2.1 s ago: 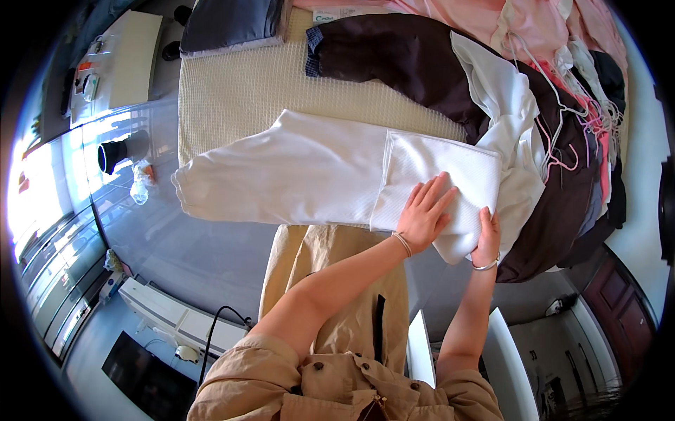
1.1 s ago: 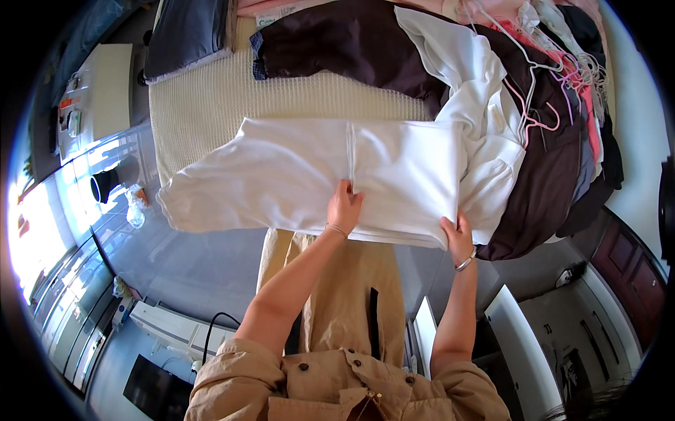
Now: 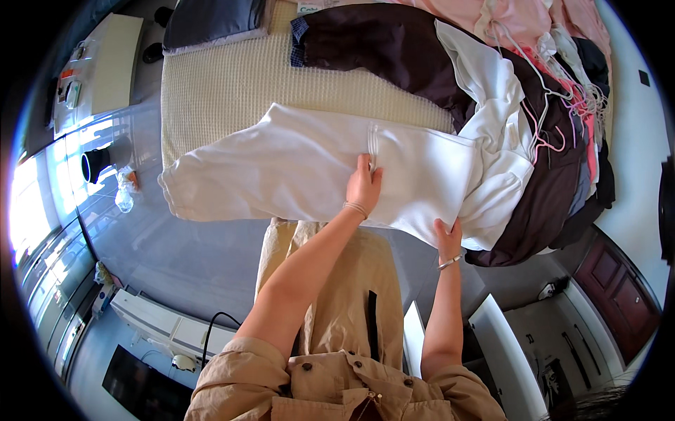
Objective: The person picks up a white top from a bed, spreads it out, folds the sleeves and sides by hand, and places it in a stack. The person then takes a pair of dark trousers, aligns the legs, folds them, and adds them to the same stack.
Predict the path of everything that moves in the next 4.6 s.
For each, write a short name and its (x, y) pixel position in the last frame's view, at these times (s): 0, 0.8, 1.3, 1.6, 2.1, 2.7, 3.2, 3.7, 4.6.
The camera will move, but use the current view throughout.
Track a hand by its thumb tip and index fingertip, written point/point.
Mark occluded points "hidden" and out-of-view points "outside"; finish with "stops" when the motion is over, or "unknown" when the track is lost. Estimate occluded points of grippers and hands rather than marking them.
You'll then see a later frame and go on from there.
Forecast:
white trousers: (327, 168) (317, 170) (316, 170) (318, 170) (336, 170) (336, 170) (327, 172) (314, 168) (234, 184)
left hand: (379, 169)/(368, 158) (343, 192)/(327, 181) (339, 193)/(327, 189) (343, 204)/(328, 194) (348, 182)/(338, 158) (356, 156)/(355, 125) (350, 174)/(357, 146) (423, 212)/(406, 182) (275, 243)/(273, 225)
right hand: (438, 220)/(444, 210) (452, 160)/(453, 150) (431, 127)/(438, 135) (435, 120)/(443, 118) (432, 229)/(442, 217) (432, 171)/(447, 147) (418, 226)/(425, 223) (383, 247)/(392, 236) (240, 194)/(246, 184)

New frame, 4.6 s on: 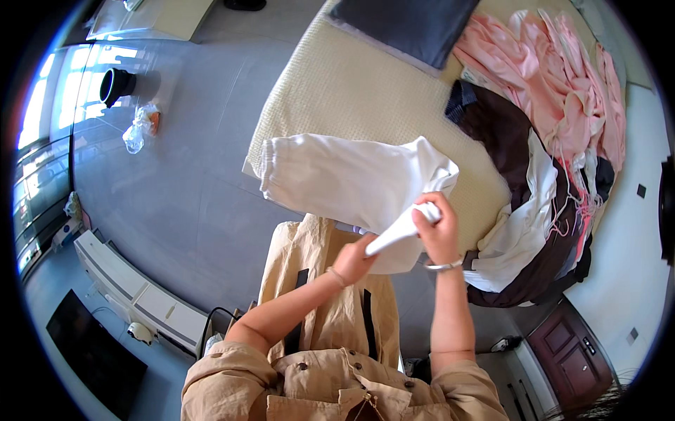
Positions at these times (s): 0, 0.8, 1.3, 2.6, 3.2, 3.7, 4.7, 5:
white trousers: (364, 189) (336, 179) (339, 183) (382, 172) stops
left hand: (376, 252)/(379, 236) (275, 199)/(274, 203) (280, 174)/(266, 166) (307, 165)/(304, 159) (405, 108)/(403, 108) (411, 106)/(409, 102) (391, 112)/(386, 109) (404, 95)/(402, 94)
right hand: (412, 210)/(420, 204) (275, 148)/(284, 122) (410, 184)/(414, 182) (426, 164)/(446, 146) (418, 163)/(438, 151) stops

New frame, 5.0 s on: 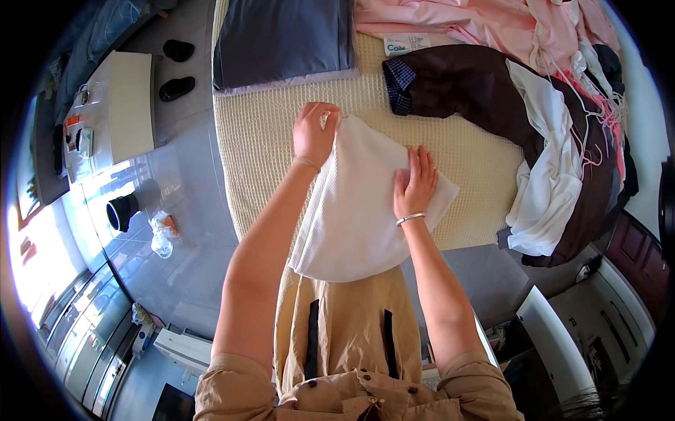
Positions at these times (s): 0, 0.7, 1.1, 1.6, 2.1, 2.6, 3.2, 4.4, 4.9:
white trousers: (363, 204) (368, 203) (369, 203) (369, 208) (368, 205) (375, 205) (333, 272) (101, 212) (133, 94)
left hand: (337, 117)/(336, 115) (332, 113)/(327, 113) (319, 118)/(312, 118) (313, 200)/(307, 200) (314, 262)/(309, 248) (349, 267)/(347, 250) (302, 299)/(309, 285) (89, 200)/(96, 184) (124, 53)/(146, 41)
right hand: (401, 172)/(415, 150) (446, 194)/(448, 192) (448, 194)/(456, 189) (343, 168)/(337, 144) (355, 136)/(359, 110) (413, 177)/(418, 162) (369, 261)/(363, 229) (142, 229)/(148, 206) (166, 163)/(190, 147)

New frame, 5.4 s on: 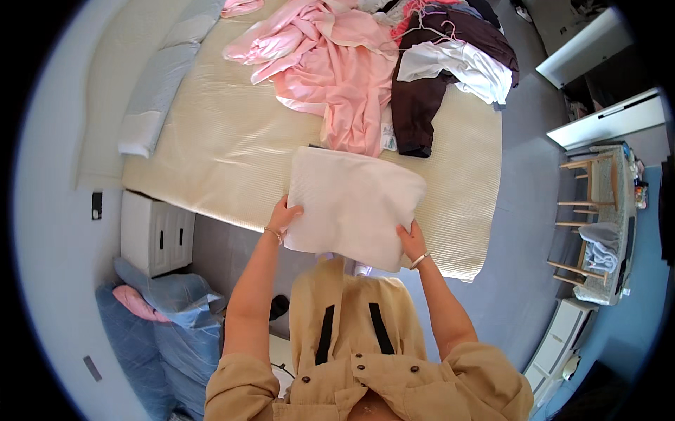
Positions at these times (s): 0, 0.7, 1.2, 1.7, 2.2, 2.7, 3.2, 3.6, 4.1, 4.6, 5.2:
white trousers: (353, 207) (339, 194) (341, 192) (312, 201) (319, 204) stops
left hand: (301, 212)/(302, 200) (296, 190)/(294, 187) (304, 194)/(306, 194) (275, 203)/(273, 197) (290, 192)/(287, 170) (410, 266)/(405, 261) (472, 281)/(466, 280) (543, 230)/(539, 231) (559, 159)/(557, 161) (519, 64)/(517, 66) (495, 19)/(490, 20)
right hand: (396, 226)/(398, 213) (384, 228)/(395, 224) (380, 214)/(393, 216) (354, 224)/(366, 220) (375, 270)/(389, 260) (413, 348)/(416, 343) (490, 336)/(489, 334) (535, 315)/(535, 313) (582, 201)/(581, 201) (547, 84)/(544, 79) (481, 15)/(477, 0)

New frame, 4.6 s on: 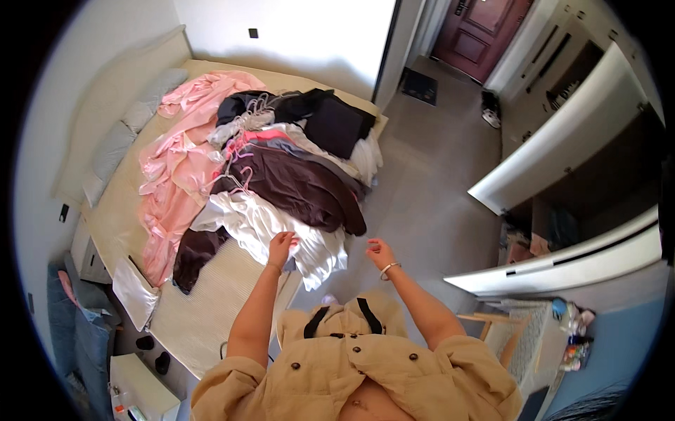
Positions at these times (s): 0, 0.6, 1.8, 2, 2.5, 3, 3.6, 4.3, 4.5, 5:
dark navy trousers: (336, 126) (336, 126) (266, 265) (257, 339) (242, 374) (218, 359) (215, 333) (214, 332) (213, 342) (225, 347)
left hand: (289, 234)/(294, 234) (317, 161)/(316, 160) (327, 272)/(299, 272) (306, 344)/(291, 348) (233, 400)/(232, 407) (196, 375)/(191, 374) (205, 370)/(202, 375) (193, 357)/(191, 358) (193, 371)/(190, 370) (201, 377)/(199, 377)
right hand: (366, 252)/(369, 243) (343, 145)/(348, 123) (276, 273)/(286, 263) (244, 315)/(248, 311) (201, 293)/(206, 291) (231, 302)/(231, 303) (228, 304)/(229, 283) (238, 301)/(241, 296) (238, 306)/(239, 301) (224, 343)/(211, 328)

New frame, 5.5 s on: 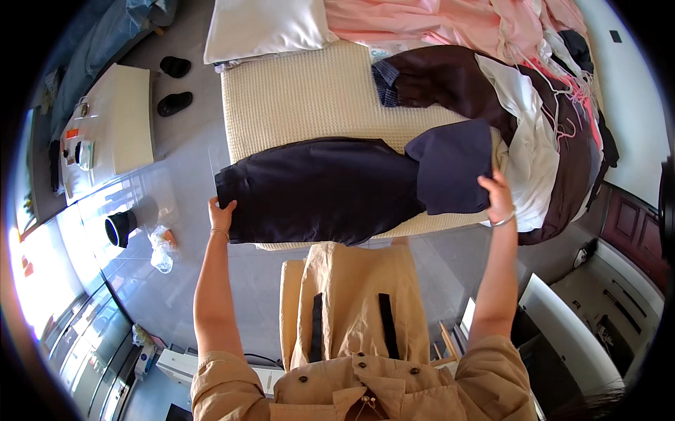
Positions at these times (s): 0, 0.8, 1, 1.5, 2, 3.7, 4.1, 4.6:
dark navy trousers: (348, 189) (408, 174) (408, 174) (413, 172) (412, 173) (484, 164) stops
left hand: (235, 200)/(221, 194) (394, 174)/(393, 147) (398, 153)/(397, 131) (402, 134)/(400, 130) (412, 156)/(406, 154) (509, 169)/(511, 143) unknown
right hand: (479, 179)/(475, 162) (455, 186)/(473, 163) (419, 196)/(434, 164) (450, 185)/(451, 164) (430, 178)/(443, 153) (556, 161)/(562, 148) (550, 144)/(554, 141) (548, 134)/(553, 132)

